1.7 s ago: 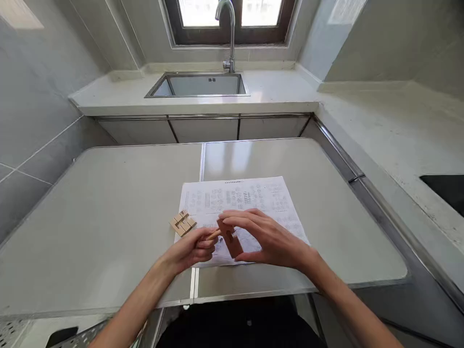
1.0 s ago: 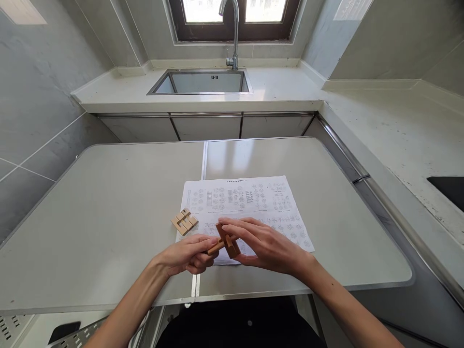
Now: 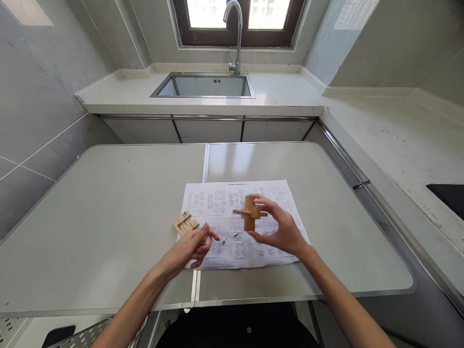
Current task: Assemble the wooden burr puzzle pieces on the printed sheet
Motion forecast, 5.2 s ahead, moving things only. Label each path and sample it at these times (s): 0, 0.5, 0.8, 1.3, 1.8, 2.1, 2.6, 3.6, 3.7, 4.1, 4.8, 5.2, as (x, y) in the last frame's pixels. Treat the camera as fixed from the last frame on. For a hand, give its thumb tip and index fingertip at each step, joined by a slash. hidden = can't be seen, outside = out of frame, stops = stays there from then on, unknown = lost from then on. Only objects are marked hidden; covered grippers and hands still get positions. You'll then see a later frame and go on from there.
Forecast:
brown slotted wooden puzzle block: (250, 213) (279, 187) stops
round wooden puzzle rod: (249, 213) (281, 188) stops
notched wooden burr piece 1: (180, 228) (180, 228) (180, 228) (180, 228) (180, 228) (180, 228) (181, 228) (229, 226) (229, 226) (228, 224) (230, 219) (231, 217)
notched wooden burr piece 2: (185, 224) (185, 224) (185, 224) (185, 224) (185, 224) (185, 224) (186, 225) (235, 224) stops
notched wooden burr piece 3: (191, 219) (191, 219) (191, 219) (191, 219) (191, 219) (191, 219) (191, 220) (241, 224) (241, 224) (240, 223) (242, 225) (251, 225)
left hand: (211, 222)/(218, 242) (174, 226)/(178, 234) (170, 227)/(174, 235) (171, 229)/(174, 237) (170, 229)/(174, 237) (185, 232)/(174, 221) (196, 226)/(182, 210) (239, 236)/(242, 213) (239, 236)/(242, 212) (235, 241)/(233, 214) (233, 232)/(231, 207) (235, 231)/(232, 206)
right hand: (250, 232)/(253, 204) (276, 193)/(287, 182) (278, 189)/(290, 181) (278, 190)/(289, 181) (282, 191)/(293, 183) (297, 221)/(301, 213) (269, 251)/(266, 247) (266, 250)/(262, 248) (265, 248)/(261, 247) (256, 244)/(253, 241) (242, 236)/(242, 229) (247, 236)/(247, 229)

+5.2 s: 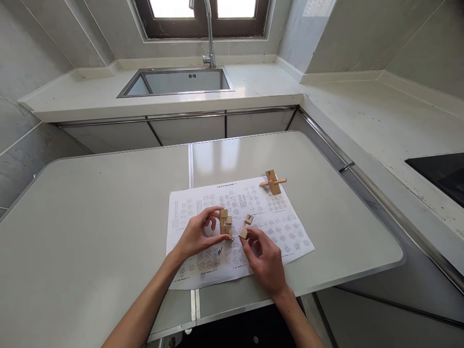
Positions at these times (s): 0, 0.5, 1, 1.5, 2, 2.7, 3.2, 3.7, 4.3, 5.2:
notched wooden burr piece 1: (224, 222) (228, 224) (224, 220) (215, 213) (220, 214) (222, 218) (220, 214) (212, 207) (218, 215) (227, 225)
notched wooden burr piece 2: (229, 228) (229, 228) (229, 228) (229, 228) (229, 228) (229, 228) (229, 228) (228, 228) (234, 217) (233, 224)
notched wooden burr piece 3: (246, 227) (243, 231) (247, 212) (226, 205) (220, 214) (221, 212) (219, 209) (210, 204) (216, 210) (226, 219)
left hand: (230, 237)/(224, 210) (234, 242)/(229, 213) (230, 234)/(223, 206) (221, 222)/(212, 200) (226, 226)/(217, 203) (228, 230)/(220, 206) (226, 225)/(217, 204) (220, 216)/(208, 199) (225, 228)/(213, 203) (234, 240)/(225, 212)
right hand: (244, 240)/(243, 232) (241, 243)/(241, 236) (249, 218)/(250, 213) (233, 208)/(229, 199) (228, 218)/(225, 209) (228, 214)/(227, 210) (230, 207)/(230, 202) (225, 245)/(222, 220) (232, 220)/(229, 216) (233, 218)/(229, 230)

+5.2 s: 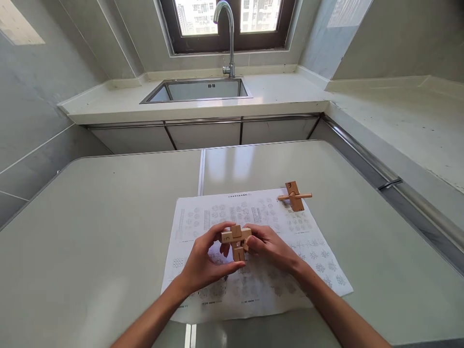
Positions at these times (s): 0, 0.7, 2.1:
notched wooden burr piece 1: (237, 243) (242, 246) (263, 200)
notched wooden burr piece 2: (245, 244) (247, 246) (264, 203)
notched wooden burr piece 3: (236, 236) (241, 238) (264, 198)
left hand: (244, 264)/(236, 227) (248, 268)/(240, 229) (237, 242)/(230, 214)
right hand: (245, 237)/(239, 248) (257, 228)/(233, 237) (264, 200)/(260, 213)

